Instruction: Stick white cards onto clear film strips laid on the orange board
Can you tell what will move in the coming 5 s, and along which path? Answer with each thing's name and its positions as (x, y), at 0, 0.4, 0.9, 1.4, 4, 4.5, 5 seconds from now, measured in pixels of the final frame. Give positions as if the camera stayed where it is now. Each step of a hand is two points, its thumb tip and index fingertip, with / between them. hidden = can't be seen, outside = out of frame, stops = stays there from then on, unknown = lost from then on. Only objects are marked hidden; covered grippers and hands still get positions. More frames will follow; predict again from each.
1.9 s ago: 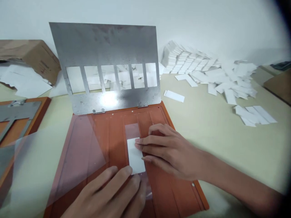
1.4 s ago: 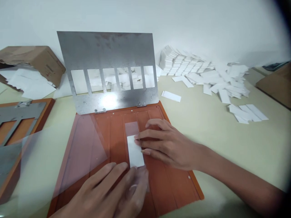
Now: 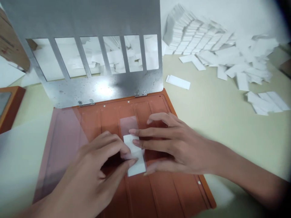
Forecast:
left hand: (129, 157)/(127, 163) (131, 155)/(128, 160) (127, 153)/(124, 158) (129, 149)/(124, 157) unknown
right hand: (147, 171)/(135, 142) (146, 160)/(135, 142) (146, 156)/(134, 142) (147, 166)/(134, 138) (152, 163)/(135, 159) (152, 165)/(132, 156) (151, 162)/(135, 157)

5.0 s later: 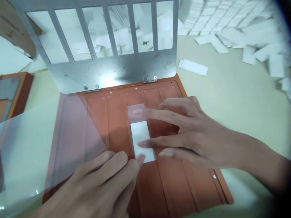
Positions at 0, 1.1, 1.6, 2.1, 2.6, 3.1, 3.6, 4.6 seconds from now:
narrow clear film strip: (141, 133) (141, 133) (141, 134) (141, 139) (142, 144) stops
left hand: (128, 188)/(135, 177) (131, 184)/(136, 177) (131, 111)/(131, 106) unknown
right hand: (161, 151)/(143, 146) (163, 162)/(144, 144) (159, 166)/(145, 145) (158, 164)/(144, 145) (159, 159)/(145, 144) stops

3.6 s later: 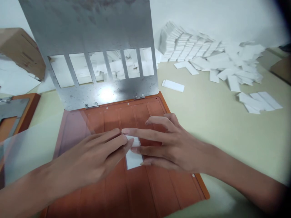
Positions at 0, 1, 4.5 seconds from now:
left hand: (120, 149)/(127, 152) (121, 152)/(122, 159) (130, 144)/(129, 127)
right hand: (145, 162)/(134, 151) (145, 161)/(133, 151) (166, 117)/(157, 119)

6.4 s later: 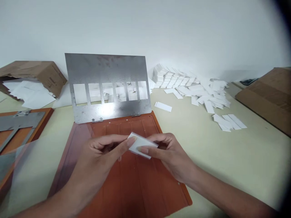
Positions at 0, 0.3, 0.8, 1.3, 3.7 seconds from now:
white rectangular card: (142, 146) (142, 150) (140, 150) (141, 154) (139, 164)
narrow clear film strip: (142, 146) (142, 150) (140, 150) (141, 154) (139, 164)
left hand: (135, 140)/(134, 140) (132, 151)/(133, 145) (127, 150)/(129, 151) (124, 156)/(127, 149) unknown
right hand: (140, 155)/(142, 150) (140, 158)/(143, 155) (142, 154)/(145, 153) (141, 159)/(150, 158) (138, 184)/(144, 162)

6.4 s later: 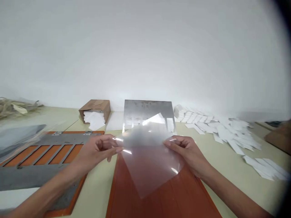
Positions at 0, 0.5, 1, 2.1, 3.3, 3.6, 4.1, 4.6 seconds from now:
large clear film sheet: (149, 154) (158, 180) (178, 216) outside (168, 175) outside (184, 182) outside
left hand: (124, 148)/(121, 147) (137, 155)/(136, 147) (149, 179)/(151, 179) (159, 202)/(163, 202) (128, 158)/(133, 151) outside/(197, 179) (153, 131)/(143, 141) (165, 195)/(162, 183)
right hand: (165, 143)/(164, 149) (168, 156)/(174, 138) (158, 191)/(154, 184) (165, 201)/(165, 205) (199, 156)/(186, 152) (186, 210)/(180, 200) (182, 184)/(196, 168) (165, 199)/(163, 192)

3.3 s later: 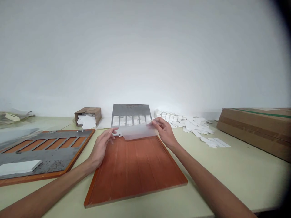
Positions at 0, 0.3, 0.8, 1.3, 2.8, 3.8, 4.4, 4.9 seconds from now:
large clear film sheet: (135, 131) (128, 150) (133, 116) (143, 155) (149, 159) (150, 160) (149, 162) (147, 153)
left hand: (112, 130)/(117, 128) (136, 133)/(139, 114) (125, 105)/(120, 112) (133, 140)/(134, 141) (131, 146)/(135, 150) (132, 147)/(135, 153) (133, 147)/(135, 154) (132, 143)/(133, 147)
right hand: (153, 121)/(150, 124) (140, 138)/(141, 141) (141, 131)/(148, 122) (134, 144)/(131, 138) (138, 145)/(138, 151) (136, 147)/(135, 153) (137, 144)/(135, 151) (146, 134)/(143, 137)

